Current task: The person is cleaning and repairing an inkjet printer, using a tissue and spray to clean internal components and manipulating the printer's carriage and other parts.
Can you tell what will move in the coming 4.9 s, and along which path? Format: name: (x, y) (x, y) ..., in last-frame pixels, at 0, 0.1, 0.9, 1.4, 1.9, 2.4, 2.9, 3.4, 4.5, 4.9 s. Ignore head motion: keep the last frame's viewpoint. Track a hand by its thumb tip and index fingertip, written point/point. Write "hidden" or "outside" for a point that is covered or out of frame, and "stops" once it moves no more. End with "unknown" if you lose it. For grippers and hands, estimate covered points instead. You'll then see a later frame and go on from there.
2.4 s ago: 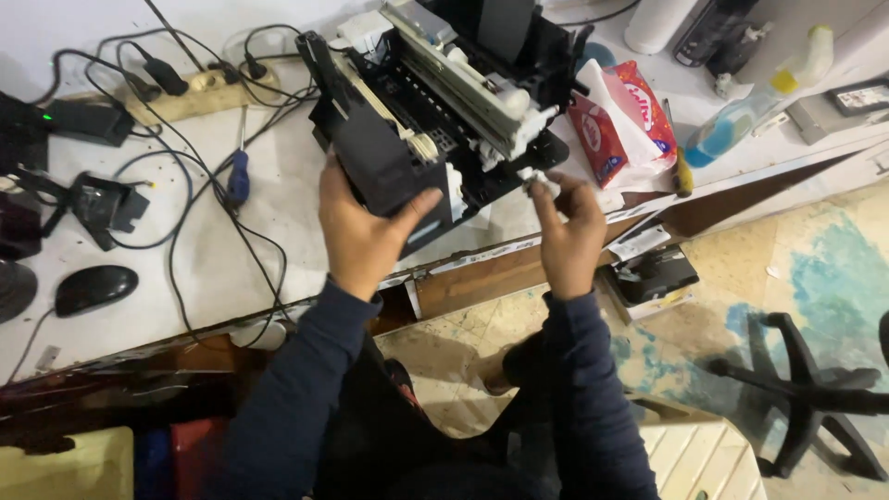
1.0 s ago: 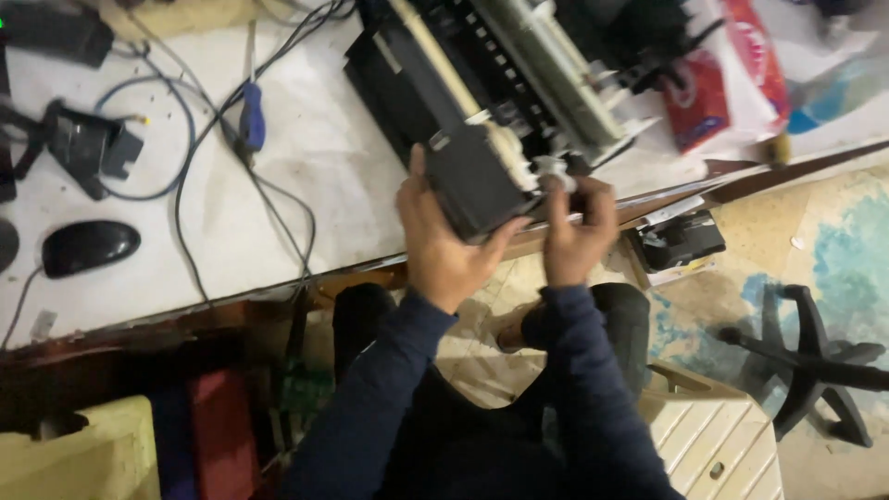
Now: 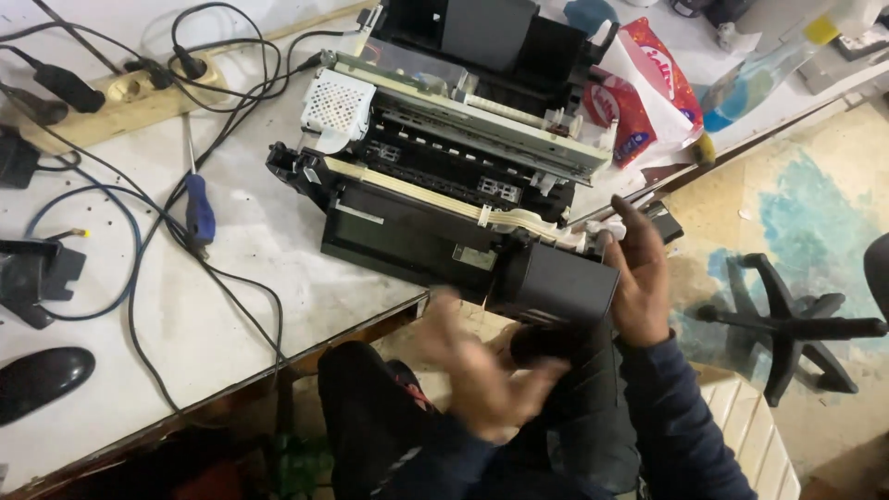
small crumpled dirty tissue: (606, 229) (608, 222) (603, 230) (577, 217) (569, 211) (529, 184) (530, 181) (541, 199) (581, 206) (535, 182)
left hand: (546, 350)/(442, 287) (422, 301)/(323, 258) (300, 129)/(307, 111) (297, 140)/(303, 138) (292, 148)/(300, 133) (288, 151)/(288, 130) (292, 151)/(291, 128) (296, 152)/(295, 130) (289, 151)/(300, 131) (283, 150)/(279, 127)
right hand: (606, 236)/(615, 201) (608, 230)/(618, 212) (602, 236)/(614, 220) (567, 214)/(572, 195) (569, 202)/(568, 195) (541, 185)/(559, 194) (549, 188)/(566, 200) (562, 208)/(557, 201) (577, 210)/(585, 189) (546, 194)/(545, 186)

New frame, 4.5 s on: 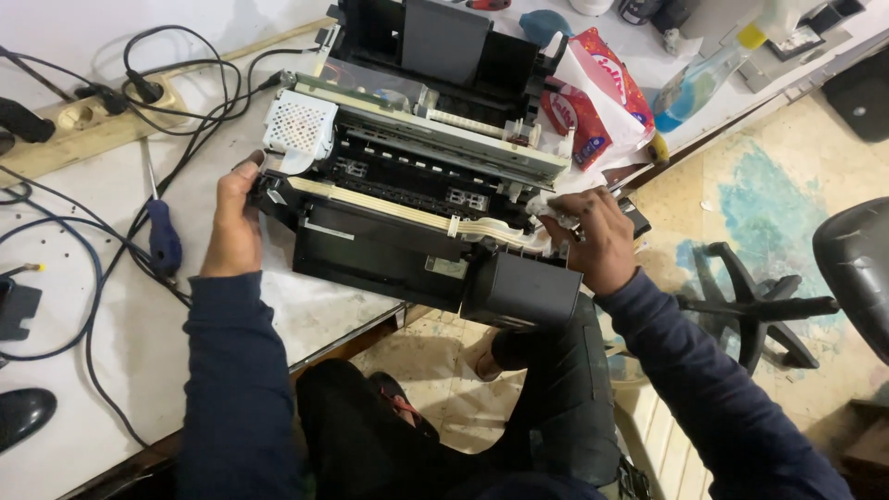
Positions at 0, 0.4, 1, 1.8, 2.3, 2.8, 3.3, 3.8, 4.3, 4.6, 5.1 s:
open black inkjet printer: (425, 167) (426, 167) (426, 168) (429, 167) (431, 169) (426, 170) (417, 164) (418, 163) (397, 180) (348, 193) (375, 186)
small crumpled dirty tissue: (547, 210) (501, 189) (508, 190) (510, 191) (574, 213) (610, 264) (642, 168) (665, 131) outside hidden hidden
left hand: (255, 170)/(265, 149) (249, 169)/(243, 145) (251, 172)/(244, 147) (250, 171)/(248, 149) (254, 168)/(248, 142) (246, 170)/(254, 146) (242, 172)/(251, 146) (243, 166)/(255, 145) (243, 192)/(256, 161) (198, 145)/(217, 175) (222, 191)/(229, 165)
right hand: (545, 214)/(550, 193) (512, 200)/(511, 192) (509, 195)/(525, 200) (514, 200)/(525, 202) (557, 220)/(553, 209) (619, 267)/(618, 248) (624, 166)/(634, 157) (668, 126)/(662, 121) outside outside (616, 94)/(650, 22)

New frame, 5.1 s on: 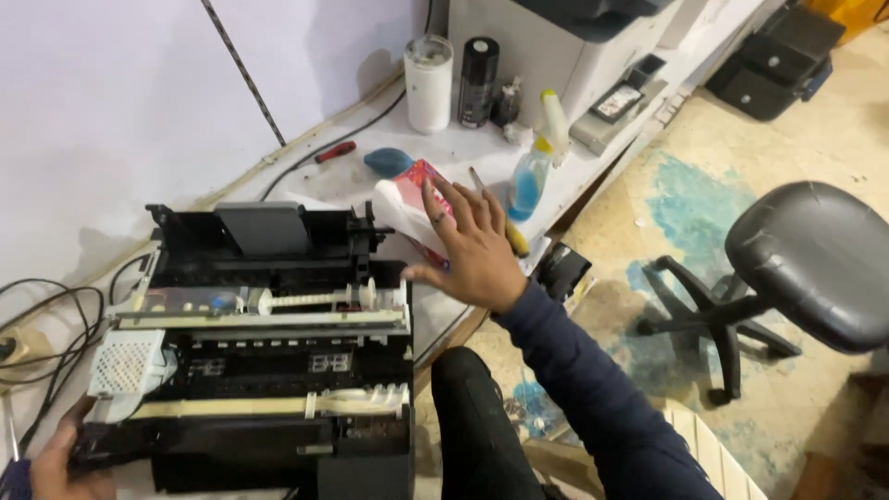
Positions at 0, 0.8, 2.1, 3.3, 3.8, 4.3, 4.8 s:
open black inkjet printer: (264, 347) (258, 372) stops
larger white tissue: (403, 211) hidden (299, 204) (331, 234) (120, 310) (113, 409) (379, 291)
spray bottle of blue cleaner: (535, 167) hidden (449, 276) (421, 342) (564, 161) (536, 158) (508, 198)
left hand: (81, 426)/(92, 391) outside (241, 292)/(218, 294) (286, 314)/(289, 281) (25, 402)/(5, 366) outside/(5, 489) (222, 448)/(173, 394)
right hand: (414, 245)/(423, 177) (527, 234)/(526, 208) (393, 299)/(372, 252) (334, 363)/(335, 345) (591, 117)/(599, 94) (534, 130)/(545, 124) (314, 402)/(312, 387)

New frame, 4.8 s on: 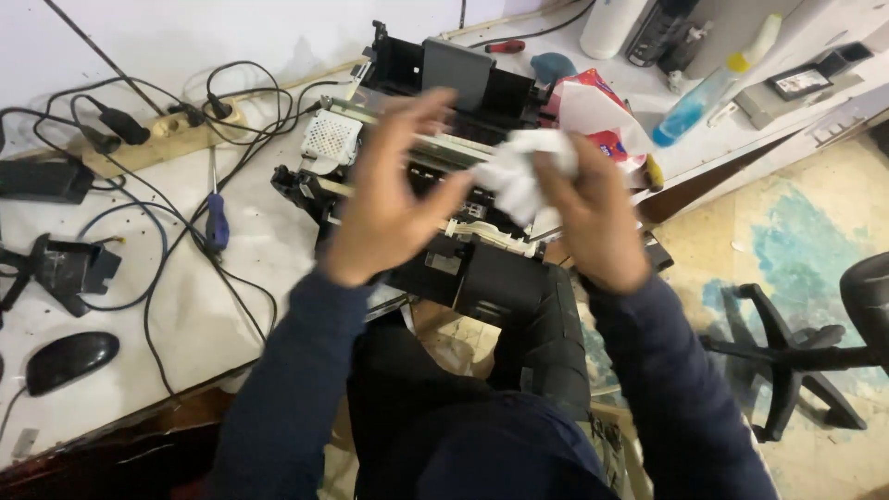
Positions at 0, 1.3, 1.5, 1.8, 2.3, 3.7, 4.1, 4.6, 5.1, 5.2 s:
larger white tissue: (525, 169) (629, 245) (662, 205) (562, 143) (481, 168) (500, 177) (498, 179) (498, 177) (470, 185) (467, 186)
left hand: (458, 175)/(450, 113) (340, 265)/(273, 254) (396, 229)/(377, 212) (450, 183)/(449, 175) (444, 176)/(440, 170) (451, 179)/(450, 174) (439, 174)/(441, 169) (438, 175)/(440, 169) (449, 179)/(450, 172) (447, 183)/(447, 172)
right hand: (524, 176)/(517, 172) (630, 250)/(635, 255) (669, 193)/(689, 207) (550, 143)/(555, 131) (483, 178)/(493, 160) (502, 168)/(517, 166) (499, 171)/(518, 166) (503, 173)/(519, 163) (468, 168)/(487, 163) (461, 172)/(482, 165)

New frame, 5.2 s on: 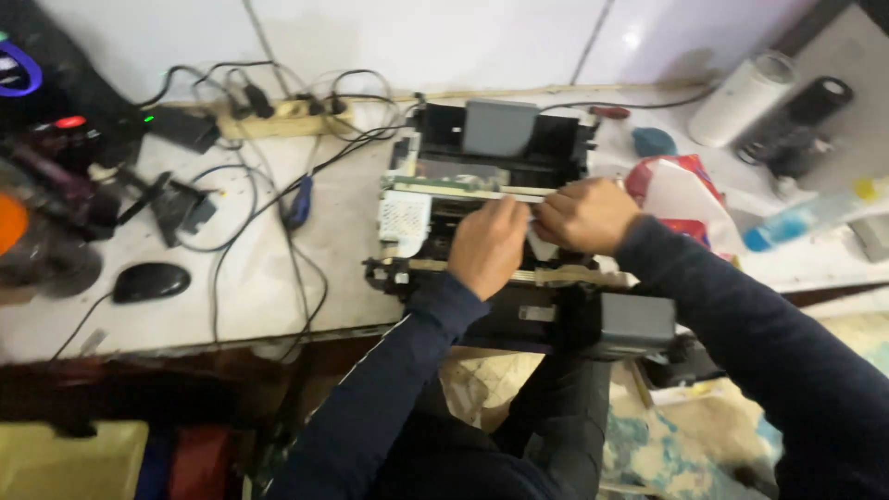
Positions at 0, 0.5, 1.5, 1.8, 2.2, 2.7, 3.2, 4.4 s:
larger white tissue: (539, 236) (510, 229) (587, 206) (608, 263) (597, 294) (571, 341) (576, 376) (560, 397)
left hand: (520, 228)/(524, 218) (476, 347)/(475, 332) (449, 359)/(445, 329) (534, 303)/(555, 273) (590, 302)/(590, 245) (577, 356)/(575, 272) (576, 366)/(572, 363) (542, 387)/(549, 367)
right hand: (537, 222)/(560, 221) (502, 205)/(526, 219) (593, 197)/(577, 189) (603, 259)/(585, 233) (598, 327)/(560, 274) (578, 343)/(568, 319) (579, 397)/(569, 367) (542, 393)/(553, 367)

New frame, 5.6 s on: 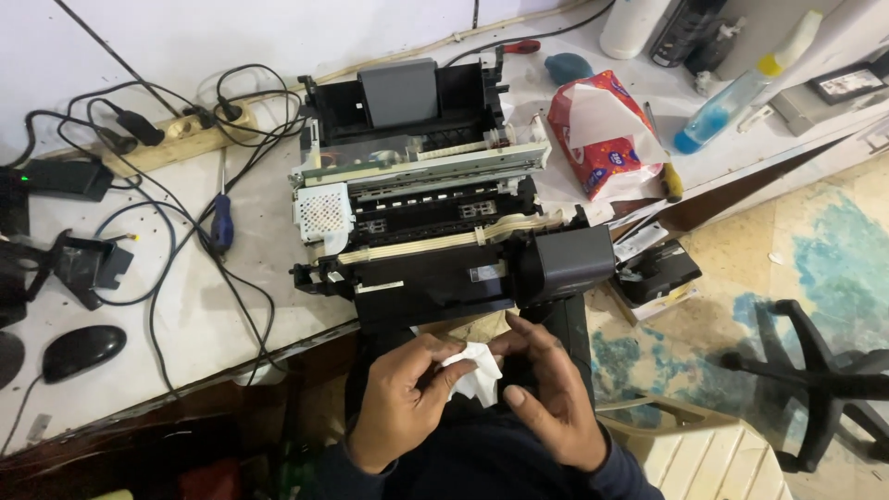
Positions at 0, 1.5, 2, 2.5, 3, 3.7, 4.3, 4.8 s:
larger white tissue: (474, 371) (575, 362) (605, 244) (402, 174) (446, 166) (421, 204) (468, 159) (421, 196)
printer carriage with white perforated cover: (324, 212) (522, 174) stops
left hand: (472, 369)/(459, 363) (554, 191)/(519, 209) (391, 215)/(374, 192) (411, 220)/(401, 188) (408, 217)/(391, 186) (415, 219)/(411, 186) (412, 185)/(411, 191) (411, 196)/(407, 188)
right hand: (512, 384)/(515, 316) (612, 330)/(602, 331) (621, 226)/(641, 234) (411, 184)/(424, 178) (446, 174)/(456, 160) (443, 213)/(435, 212) (469, 141)/(469, 133) (442, 207)/(441, 206)

